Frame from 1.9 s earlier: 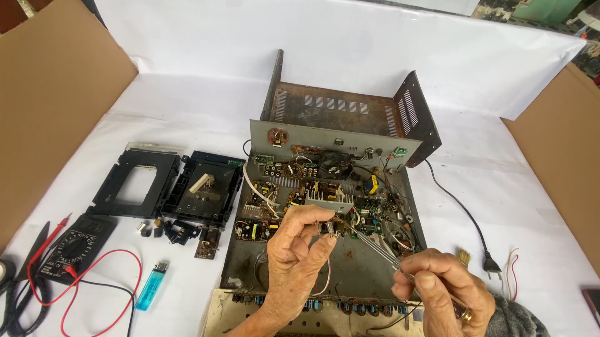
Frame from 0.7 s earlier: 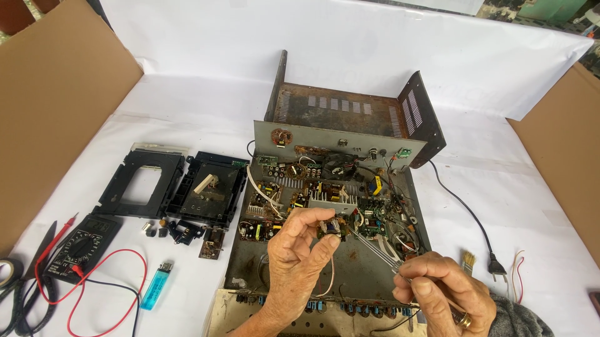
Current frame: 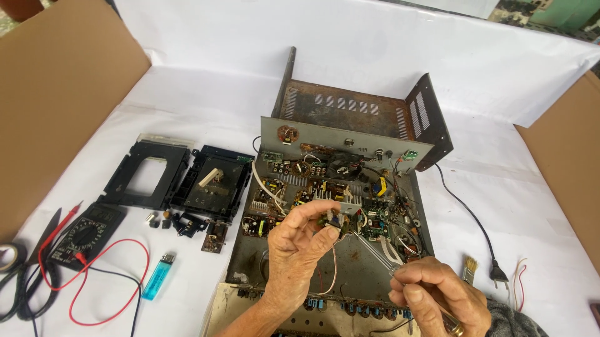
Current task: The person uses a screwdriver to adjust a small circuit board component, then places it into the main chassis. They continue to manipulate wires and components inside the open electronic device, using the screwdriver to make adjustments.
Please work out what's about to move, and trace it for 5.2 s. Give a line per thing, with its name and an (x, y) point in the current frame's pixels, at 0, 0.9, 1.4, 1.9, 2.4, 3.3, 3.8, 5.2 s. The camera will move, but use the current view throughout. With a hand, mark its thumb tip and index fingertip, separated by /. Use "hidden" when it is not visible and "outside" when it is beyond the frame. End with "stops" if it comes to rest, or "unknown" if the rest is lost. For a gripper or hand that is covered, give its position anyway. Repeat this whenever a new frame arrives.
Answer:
clear-handled tester screwdriver: (403, 277) (401, 277) (407, 285) (412, 271) (400, 291) (388, 282) (382, 289) (379, 283)
small round circuit board: (335, 221) (333, 222) (325, 226) (315, 232) (306, 257) (310, 265) (315, 270) (312, 273)
left hand: (335, 230)/(336, 207) (334, 232)/(329, 204) (335, 240)/(326, 203) (317, 240)/(313, 211) (311, 263)/(309, 268) (318, 277)/(310, 242) (321, 278)/(315, 250) (319, 284)/(313, 255)
right hand: (408, 284)/(399, 270) (404, 283)/(396, 268) (399, 302)/(405, 275) (410, 299)/(419, 269) (407, 300)/(407, 280) (393, 289)/(388, 280) (381, 293)/(376, 279) (381, 282)/(378, 275)

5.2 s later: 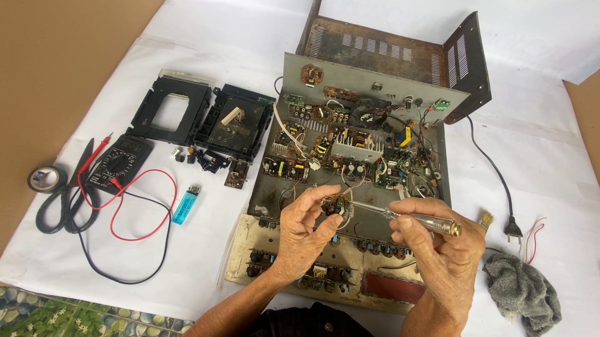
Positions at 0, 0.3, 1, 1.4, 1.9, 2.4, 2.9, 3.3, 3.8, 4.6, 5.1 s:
clear-handled tester screwdriver: (401, 216) (406, 217) (398, 225) (390, 227) (399, 226) (402, 227) (402, 227) (400, 224) (397, 223) (392, 227) (427, 231)
small round circuit board: (335, 205) (338, 206) (334, 205) (337, 206) (338, 207) (336, 207) (337, 206) (338, 207) (340, 209) (344, 209) (350, 216)
left hand: (341, 215)/(337, 189) (341, 218)/(333, 204) (342, 216)/(339, 186) (345, 217)/(338, 189) (344, 217)/(342, 190) (343, 217)/(340, 189) (342, 216)/(340, 189) (345, 216)/(342, 190) (346, 218)/(346, 193) (349, 218)/(349, 194) (347, 224)/(352, 200)
right hand: (403, 215)/(400, 209) (409, 218)/(403, 211) (398, 225)/(396, 218) (386, 229)/(380, 224) (398, 232)/(394, 225) (400, 232)/(398, 224) (399, 233)/(397, 225) (398, 229)/(397, 221) (394, 227)/(392, 220) (390, 230)/(385, 224) (435, 235)/(428, 223)

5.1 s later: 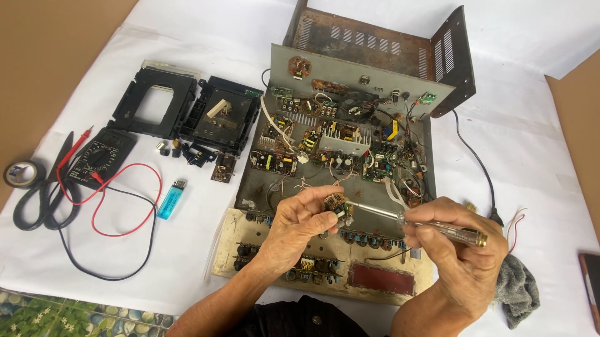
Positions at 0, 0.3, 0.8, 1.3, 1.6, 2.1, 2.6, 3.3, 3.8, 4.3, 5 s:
clear-handled tester screwdriver: (412, 221) (418, 223) (410, 219) (408, 224) (407, 220) (408, 221) (408, 215) (400, 207) (409, 219) (411, 222) (449, 214)
left hand: (335, 215)/(340, 192) (333, 218)/(321, 236) (332, 216)/(318, 238) (332, 217)/(337, 213) (332, 218)/(320, 237) (334, 213)/(340, 192) (331, 212)/(337, 194) (334, 212)/(338, 191) (331, 210)/(336, 188) (330, 210)/(335, 188) (330, 213)/(339, 190)
right hand: (421, 224)/(414, 213) (430, 226)/(422, 217) (421, 221)/(414, 211) (416, 226)/(406, 220) (421, 222)/(412, 216) (421, 222)/(411, 213) (418, 214)/(408, 205) (413, 207)/(406, 200) (422, 222)/(418, 212) (426, 222)/(423, 216) (462, 214)/(452, 203)

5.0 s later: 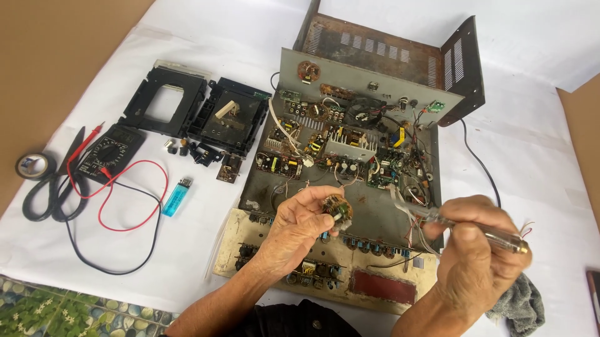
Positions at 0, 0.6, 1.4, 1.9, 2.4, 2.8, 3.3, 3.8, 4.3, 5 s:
clear-handled tester screwdriver: (452, 224) (381, 236) (378, 237) (381, 238) (378, 233) (379, 231) (388, 210) (377, 207) (370, 196) (362, 185)
small round circuit board: (337, 211) (335, 219) (335, 228) (333, 231) (331, 223) (330, 217) (334, 213) (333, 211) (328, 203) (323, 183)
left hand: (332, 218)/(342, 196) (331, 229)/(336, 201) (332, 233)/(336, 220) (332, 233)/(337, 221) (330, 229)/(332, 210) (329, 228)/(330, 201) (329, 223)/(336, 190) (328, 223)/(332, 187) (325, 218)/(326, 181) (321, 201)/(316, 164)
right hand: (465, 224)/(455, 213) (349, 233)/(357, 214) (338, 229)/(354, 220) (342, 229)/(354, 220) (339, 225)/(351, 217) (337, 226)/(353, 214) (363, 208)/(356, 208) (352, 205)/(351, 216) (347, 195)/(343, 208) (340, 184)/(337, 193)

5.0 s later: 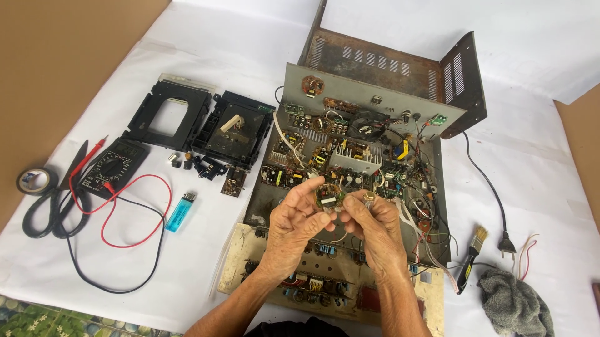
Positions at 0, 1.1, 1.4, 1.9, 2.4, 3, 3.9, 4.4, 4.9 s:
clear-handled tester screwdriver: (368, 200) (441, 234) (418, 232) (404, 227) (389, 221) (370, 194) (407, 136) (407, 148) (400, 149)
small round circuit board: (329, 198) (330, 208) (335, 219) (333, 222) (329, 224) (327, 211) (346, 152) stops
left hand: (328, 217)/(322, 179) (317, 215)/(340, 196) (321, 223)/(348, 212) (318, 228)/(343, 204) (316, 231)/(338, 203) (310, 218)/(332, 189) (332, 144)/(345, 140) (337, 142)/(346, 143) (337, 146)/(353, 141)
right hand: (346, 199)/(343, 209) (476, 239)/(450, 221) (450, 235)/(425, 225) (434, 228)/(409, 226) (412, 218)/(392, 217) (373, 195)/(364, 189) (427, 123)/(404, 130) (424, 136)/(405, 138) (406, 138)/(396, 144)

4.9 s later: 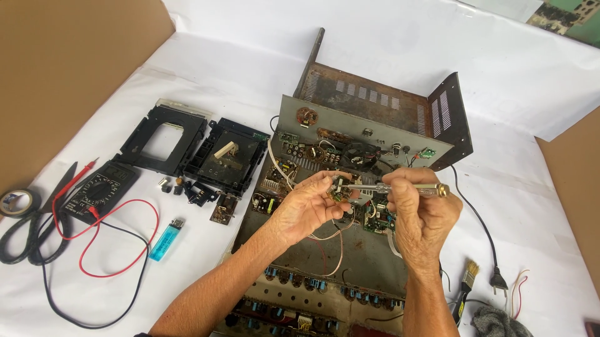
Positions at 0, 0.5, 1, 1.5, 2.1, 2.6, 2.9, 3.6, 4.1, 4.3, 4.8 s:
clear-handled tester screwdriver: (392, 188) (393, 188) (394, 188) (390, 196) (387, 208) (387, 208) (378, 215) (385, 214) (409, 207) (367, 195) (344, 202)
small round circuit board: (341, 188) (339, 190) (337, 192) (335, 192) (335, 196) (336, 196) (336, 197) (335, 200) (332, 208) (334, 211) (334, 213)
left hand: (330, 180)/(346, 175) (326, 182)/(343, 176) (325, 182)/(344, 176) (326, 184)/(328, 188) (326, 185)/(332, 186) (327, 187)/(330, 190) (326, 186)/(329, 189) (326, 190)/(328, 191) (323, 195)/(341, 198) (326, 200)/(342, 201) (324, 210)/(333, 204)
right hand: (398, 178)/(388, 183) (402, 177)/(390, 181) (407, 180)/(395, 183) (394, 191)/(384, 191) (391, 205)/(383, 204) (389, 203)/(384, 203) (374, 215)/(380, 206) (384, 213)/(385, 205) (393, 198)/(390, 194) (363, 198)/(356, 188) (333, 220)/(328, 199)

